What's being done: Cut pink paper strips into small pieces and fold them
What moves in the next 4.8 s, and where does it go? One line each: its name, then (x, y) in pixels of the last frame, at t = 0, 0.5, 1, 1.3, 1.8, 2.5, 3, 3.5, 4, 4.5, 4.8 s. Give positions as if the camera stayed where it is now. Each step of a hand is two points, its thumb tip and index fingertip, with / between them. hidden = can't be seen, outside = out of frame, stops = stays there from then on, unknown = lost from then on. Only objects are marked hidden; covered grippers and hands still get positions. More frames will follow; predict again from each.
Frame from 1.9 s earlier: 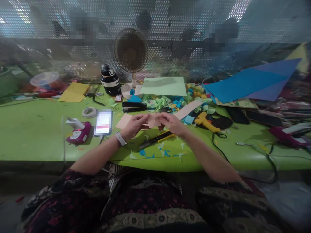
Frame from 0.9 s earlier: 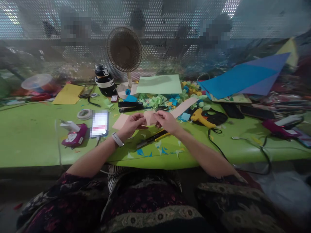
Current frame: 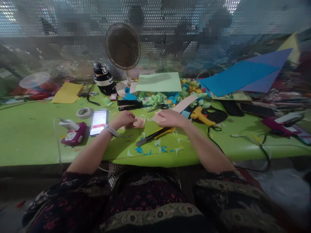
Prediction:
small pink paper piece: (157, 118) (157, 118) (159, 115) (153, 108) (149, 115) (149, 116) (150, 117) (150, 118) (151, 117) (152, 113) (151, 112)
left hand: (139, 122)/(135, 121) (139, 123)/(136, 119) (139, 121)/(136, 117) (143, 108)/(145, 115) (144, 111)/(152, 114) (152, 121)/(154, 118) (153, 122)/(155, 121) (153, 122)/(155, 122) (153, 122)/(153, 125) (149, 117)/(148, 122) (150, 117)/(147, 122)
right hand: (159, 123)/(158, 117) (159, 124)/(158, 118) (160, 114)/(159, 116) (157, 113)/(152, 111) (151, 115)/(154, 116) (151, 115)/(153, 113) (153, 115)/(148, 111) (152, 115)/(149, 114) (153, 111)/(155, 115) (151, 116)/(151, 118) (148, 121)/(151, 121)

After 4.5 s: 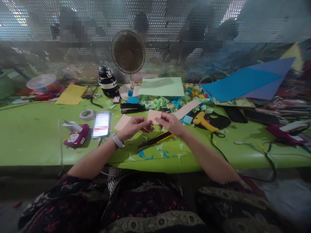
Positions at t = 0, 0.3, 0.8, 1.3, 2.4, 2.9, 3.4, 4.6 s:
yellow and black utility knife: (156, 140) (156, 140) (156, 140) (156, 140) (157, 139) (168, 113) (168, 113) (164, 116)
small pink paper piece: (155, 117) (154, 116) (150, 112) (149, 119) (145, 113) (141, 110) (141, 109) (145, 113)
left hand: (152, 121)/(150, 126) (153, 121)/(149, 126) (149, 117)/(147, 121) (153, 126)/(152, 128) (144, 111)/(140, 115) (141, 108)/(137, 114) (141, 109)/(137, 114) (144, 111)/(140, 116)
right hand: (154, 120)/(153, 122) (151, 125)/(153, 125) (157, 119)/(160, 121) (153, 124)/(157, 126) (161, 143)/(156, 139) (172, 118)/(167, 112) (172, 117)/(164, 110) (168, 119)/(161, 113)

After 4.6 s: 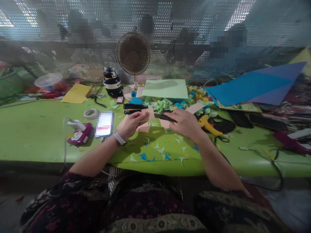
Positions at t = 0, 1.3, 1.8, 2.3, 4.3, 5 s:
yellow and black utility knife: (168, 118) (160, 136) (160, 138) (159, 140) (163, 140) (163, 140)
small pink paper piece: (148, 115) (148, 114) (144, 127) (144, 126) (148, 123) hidden
long pink paper strip: (194, 109) (194, 109) (194, 109) (194, 109) hidden (173, 99)
left hand: (147, 113)/(143, 117) (146, 112)/(142, 116) (143, 125)/(135, 128) (143, 125)/(141, 121) (147, 120)/(149, 114) (147, 110)/(155, 118)
right hand: (171, 121)/(164, 115) (163, 137)/(153, 133) unknown

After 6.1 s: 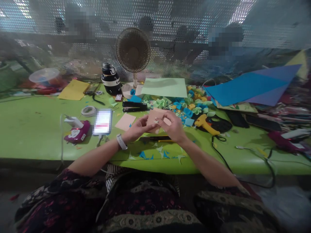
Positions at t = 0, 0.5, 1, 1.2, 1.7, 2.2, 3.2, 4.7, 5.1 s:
long pink paper strip: (156, 118) (156, 117) (157, 117) (157, 118) (158, 119) (158, 119) (167, 122) (154, 110) (150, 114)
left hand: (156, 126)/(158, 117) (155, 124)/(155, 118) (156, 126)/(156, 119) (156, 126)/(156, 119) (156, 127)/(156, 121) (156, 128)/(157, 122) (155, 124)/(155, 128) (155, 123)/(155, 125) (156, 129)/(154, 130)
right hand: (157, 119)/(159, 120) (180, 114)/(170, 119) (158, 120)/(157, 108) (158, 119)/(157, 109) (161, 117)/(157, 114) (162, 115)/(158, 115) (169, 109)/(167, 113) (160, 124)/(161, 127) (158, 126)/(159, 130)

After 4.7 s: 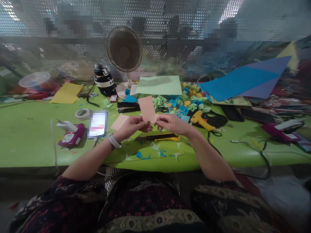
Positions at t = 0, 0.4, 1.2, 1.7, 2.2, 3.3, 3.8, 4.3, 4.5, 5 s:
yellow and black utility knife: (160, 137) (160, 137) (160, 137) (160, 137) (157, 138) (170, 111) (169, 110) (163, 114) (163, 114) (164, 117)
long pink paper strip: (147, 110) (143, 114) (146, 112) (145, 111) (141, 111) (137, 107) stops
left hand: (150, 123)/(150, 124) (151, 128)/(150, 130) (149, 119)/(147, 123) (148, 117)/(145, 121) (138, 109)/(135, 114) (135, 106)/(133, 112) (135, 106)/(133, 112) (137, 107)/(135, 114) (136, 107)/(135, 113) (137, 107)/(136, 111)
right hand: (155, 123)/(156, 126) (154, 125)/(155, 129) (149, 126)/(152, 128) (151, 122)/(154, 124) (163, 141)/(159, 136) (178, 114)/(172, 109) (178, 114)/(170, 109) (169, 116)/(162, 112) (169, 117)/(162, 113) (166, 120)/(161, 115)

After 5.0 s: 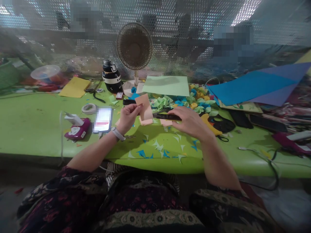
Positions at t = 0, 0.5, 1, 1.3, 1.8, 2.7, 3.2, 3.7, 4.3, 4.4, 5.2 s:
yellow and black utility knife: (171, 117) (169, 118) (165, 116) (164, 117) (163, 119) (156, 140) stops
long pink paper strip: (145, 107) (144, 107) (144, 107) (143, 107) (143, 106) (145, 112) (146, 113) (147, 114) (150, 117) (152, 116) (154, 117)
short pink paper strip: hidden hidden hidden hidden hidden (159, 123) (157, 134) stops
left hand: (143, 105)/(142, 109) (142, 105)/(141, 109) (143, 105)/(141, 111) (143, 105)/(141, 110) (141, 104)/(140, 109) (147, 110)/(141, 114) (147, 111)/(141, 115) (148, 112)/(142, 116) (150, 114)/(150, 115) (149, 114)/(150, 114) (154, 120)/(155, 116)
right hand: (172, 120)/(167, 115) (169, 121)/(166, 118) (171, 118)/(163, 114) (168, 120)/(163, 116) (166, 122)/(160, 119) (159, 124)/(166, 127) (196, 149)/(168, 169) unknown

